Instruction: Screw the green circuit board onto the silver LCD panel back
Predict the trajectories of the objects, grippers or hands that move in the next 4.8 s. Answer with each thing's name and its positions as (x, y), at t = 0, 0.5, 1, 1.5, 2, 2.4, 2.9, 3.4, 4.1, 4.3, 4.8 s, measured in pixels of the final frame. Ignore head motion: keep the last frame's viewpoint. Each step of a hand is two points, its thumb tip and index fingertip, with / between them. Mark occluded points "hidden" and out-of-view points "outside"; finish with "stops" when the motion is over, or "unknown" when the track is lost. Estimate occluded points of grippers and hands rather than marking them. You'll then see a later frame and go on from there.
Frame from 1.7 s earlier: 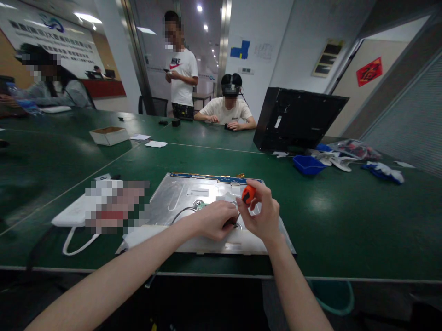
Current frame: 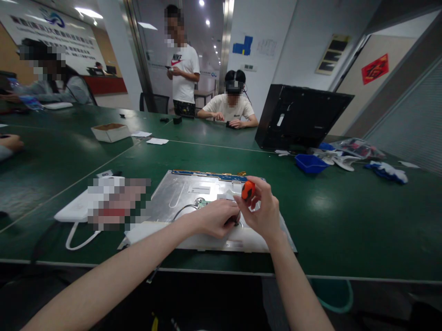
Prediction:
orange-handled screwdriver: (248, 192) (248, 193) (250, 193) (264, 192) (258, 198) (258, 220) (266, 208) (301, 210) (339, 210) (346, 206) (326, 198)
silver LCD panel with green circuit board: (210, 209) (210, 209) (210, 209) (210, 209) (210, 209) (210, 209) (235, 212) (277, 212) (314, 210) (322, 209) (327, 208)
left hand: (230, 224)/(234, 225) (230, 225)/(235, 225) (230, 224)/(235, 224) (233, 225)/(237, 220) (209, 193)/(209, 191) (177, 214)/(177, 201) (195, 224)/(198, 205) (249, 230)/(240, 205) (296, 227)/(280, 202) (305, 223)/(288, 202) (299, 232)/(284, 205)
right hand: (237, 198)/(247, 181) (236, 198)/(247, 180) (238, 198)/(250, 180) (250, 196)/(266, 177) (254, 198)/(254, 195) (255, 219)/(254, 211) (260, 205)/(264, 212) (294, 209)/(296, 212) (335, 211)/(331, 207) (341, 207)/(340, 205) (316, 199)/(321, 203)

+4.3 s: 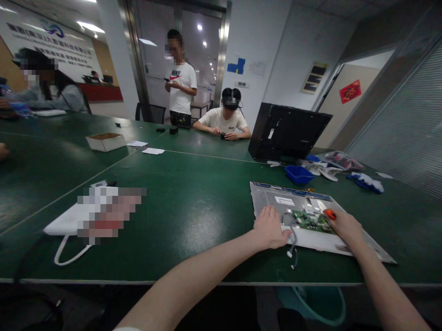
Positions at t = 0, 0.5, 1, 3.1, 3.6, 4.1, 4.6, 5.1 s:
orange-handled screwdriver: (331, 214) (312, 207) (314, 210) hidden hidden (290, 236) (227, 268) (250, 253)
silver LCD panel with green circuit board: (308, 218) (312, 216) (321, 216) hidden hidden (311, 225) (261, 233) (224, 236)
left hand: (294, 231)/(279, 211) (289, 240)/(275, 214) (294, 247)/(292, 229) (307, 234)/(298, 221) (307, 234)/(296, 221) (282, 217)/(275, 206) (243, 214)/(243, 205) (206, 217)/(212, 204)
right hand: (326, 216)/(325, 213) (304, 208)/(309, 212) (312, 212)/(310, 209) unknown

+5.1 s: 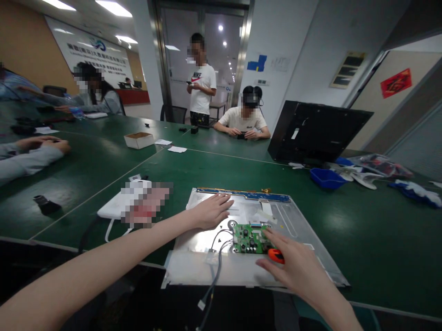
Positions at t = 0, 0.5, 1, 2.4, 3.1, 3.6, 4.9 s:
orange-handled screwdriver: (276, 256) (284, 255) (274, 259) (257, 225) (259, 217) (260, 220) (258, 217)
silver LCD panel with green circuit board: (247, 235) (226, 230) (218, 232) stops
left hand: (229, 215)/(234, 203) (212, 211)/(221, 200) (207, 207)/(213, 200) (191, 220)/(196, 224) (192, 229)/(197, 234) (192, 228)/(194, 236) (193, 215)/(194, 220)
right hand: (261, 259)/(262, 232) (272, 252)/(271, 234) (261, 252)/(264, 235) (251, 228)/(247, 226) (255, 218)/(254, 221) (256, 221)/(254, 222) (257, 218)/(252, 219)

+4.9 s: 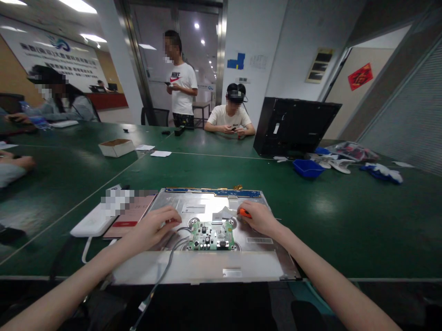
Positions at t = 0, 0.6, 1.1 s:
orange-handled screwdriver: (244, 213) (204, 204) (229, 204)
left hand: (177, 222)/(179, 226) (194, 206)/(195, 207) (178, 233)/(181, 236)
right hand: (244, 215)/(240, 216) (202, 208)/(202, 207) (231, 206)/(224, 207)

